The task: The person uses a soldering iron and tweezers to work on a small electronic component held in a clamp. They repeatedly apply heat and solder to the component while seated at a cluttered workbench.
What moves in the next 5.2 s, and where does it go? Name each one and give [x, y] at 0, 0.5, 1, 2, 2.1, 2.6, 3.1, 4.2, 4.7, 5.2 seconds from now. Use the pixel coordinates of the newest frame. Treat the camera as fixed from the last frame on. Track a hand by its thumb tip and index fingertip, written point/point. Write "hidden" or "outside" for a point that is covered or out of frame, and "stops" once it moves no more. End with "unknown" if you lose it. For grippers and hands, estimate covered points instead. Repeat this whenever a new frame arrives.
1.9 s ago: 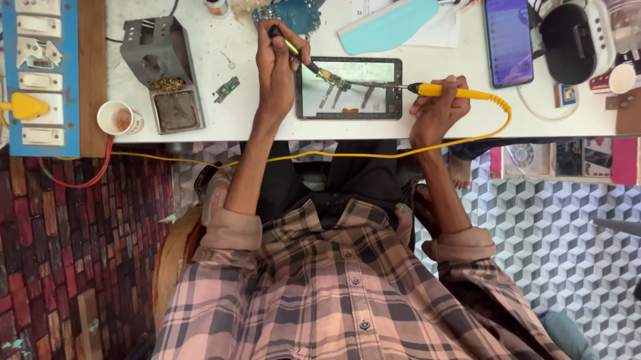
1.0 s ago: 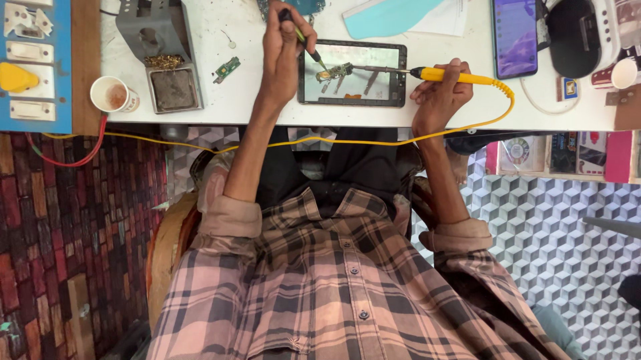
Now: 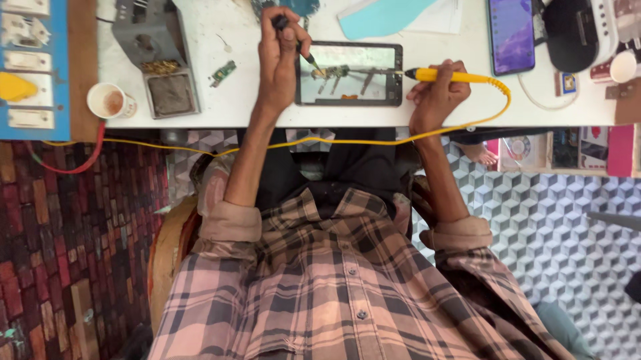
yellow soldering iron: [426, 74] [422, 83] [446, 67] [433, 74] [432, 74] [433, 69] [428, 68] [408, 47] [423, 55] [422, 56]
black and green screwdriver: [297, 45] [294, 53] [300, 36] [299, 42] [296, 41] [298, 40] [300, 39] [302, 40] [304, 33] [301, 34]
small green circuit board with gold part: [332, 72] [343, 65] stops
left hand: [287, 34]/[299, 19] [287, 38]/[288, 34] [289, 20]/[298, 13] [287, 30]/[299, 21] [285, 29]/[295, 20] [288, 29]/[298, 21] [293, 27]/[302, 19] [295, 23]/[305, 10] [297, 20]/[305, 7] [291, 23]/[298, 10]
right hand: [450, 59]/[436, 72] [449, 67]/[431, 81] [478, 54]/[453, 63] [464, 59]/[443, 71] [462, 60]/[442, 72] [464, 54]/[443, 65] [458, 51]/[436, 63] [387, 29]/[401, 48] [412, 36]/[418, 61] [423, 30]/[427, 65]

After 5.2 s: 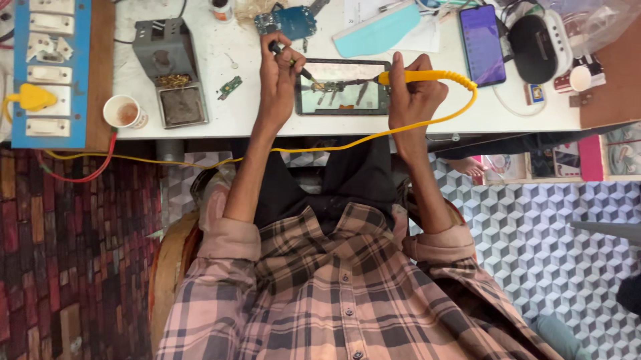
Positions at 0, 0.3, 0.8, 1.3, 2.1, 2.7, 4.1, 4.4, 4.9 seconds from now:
yellow soldering iron: [396, 77] [408, 78] [428, 88] [424, 87] [411, 100] [413, 108] [403, 104] [402, 103] [406, 96]
left hand: [284, 52]/[290, 43] [289, 54]/[291, 44] [285, 51]/[286, 49] [284, 50]/[290, 46] [295, 53]/[304, 54] [286, 53]/[294, 51] [285, 58]/[298, 44] stops
right hand: [395, 56]/[401, 84] [429, 68]/[417, 77] [433, 95]/[431, 84] [429, 92]/[427, 84] [432, 93]/[415, 98] [431, 97]/[416, 106] [422, 92]/[407, 101] [421, 91]/[409, 102] [420, 81]/[413, 96]

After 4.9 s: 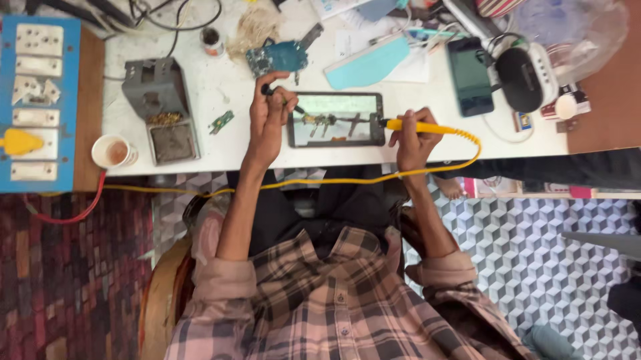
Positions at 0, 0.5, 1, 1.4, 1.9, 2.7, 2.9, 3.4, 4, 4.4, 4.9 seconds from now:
yellow soldering iron: [397, 124] [387, 93] [385, 115] [407, 121] [398, 126] [382, 129] [388, 127] [388, 139] [387, 143] [386, 145] [380, 143]
left hand: [277, 94]/[288, 78] [281, 94]/[292, 76] [280, 98]/[290, 78] [275, 96]/[288, 77] [277, 100]/[287, 79] [278, 104]/[289, 86] [275, 102]/[286, 85] [273, 105]/[283, 83] [269, 104]/[281, 89] [265, 103]/[279, 98] [278, 104]/[286, 100]
right hand: [410, 110]/[404, 124] [366, 79]/[381, 99] [374, 100]/[384, 118] [427, 108]/[411, 118] [416, 113]/[403, 124] [374, 106]/[385, 132] [402, 110]/[395, 125] [406, 134]/[393, 142] [404, 134]/[392, 142] [403, 134]/[392, 144] [382, 126]/[386, 145]

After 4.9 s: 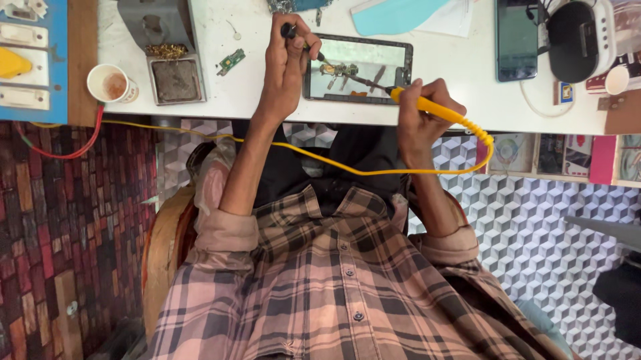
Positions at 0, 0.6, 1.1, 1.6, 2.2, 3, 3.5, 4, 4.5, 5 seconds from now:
yellow soldering iron: [411, 99] [413, 72] [426, 100] [419, 104] [411, 86] [421, 109] [416, 105] [416, 90] [417, 84] [419, 73]
left hand: [299, 37]/[309, 33] [297, 35]/[306, 30] [293, 37]/[303, 32] [293, 37]/[305, 38] [295, 35]/[308, 28] [295, 35]/[306, 30] [293, 32]/[306, 33] [295, 35]/[307, 31] [292, 23]/[305, 23] [296, 24]/[303, 29]
right hand: [417, 79]/[417, 103] [434, 51]/[426, 76] [449, 93]/[431, 101] [442, 94]/[428, 106] [415, 60]/[417, 95] [446, 100]/[427, 108] [439, 95]/[425, 107] [421, 63]/[423, 100] [411, 57]/[415, 91] [414, 46]/[413, 78]

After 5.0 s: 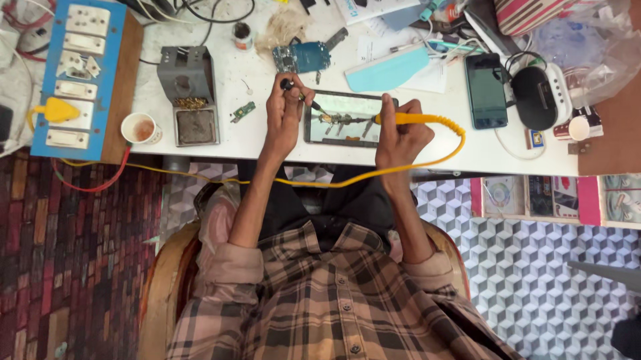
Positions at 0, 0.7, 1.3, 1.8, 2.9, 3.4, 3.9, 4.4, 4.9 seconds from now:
yellow soldering iron: [396, 118] [409, 128] [410, 138] [412, 138] [394, 101] [398, 124] [410, 139] stops
right hand: [389, 97]/[391, 122] [431, 121]/[412, 129] [435, 129]/[416, 138] [437, 127]/[420, 135] [379, 87]/[391, 107] [416, 106]/[407, 123] [432, 130]/[417, 138] [430, 132]/[413, 139] [434, 129]/[414, 134]

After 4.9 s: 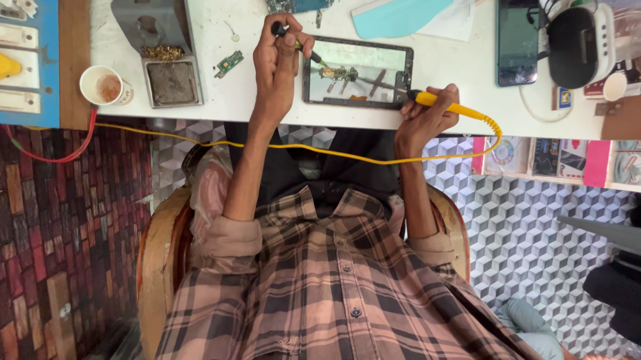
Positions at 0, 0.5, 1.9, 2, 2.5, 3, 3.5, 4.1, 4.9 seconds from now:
yellow soldering iron: [426, 99] [417, 93] [413, 111] [415, 111] [407, 106] [390, 78] [393, 79] [416, 112] [417, 116]
right hand: [455, 90]/[431, 94] [440, 78]/[427, 97] [436, 101]/[422, 110] [439, 103]/[423, 111] [431, 91]/[421, 110] [380, 52]/[388, 78] [380, 48]/[389, 82] [446, 103]/[428, 110] [443, 109]/[432, 111]

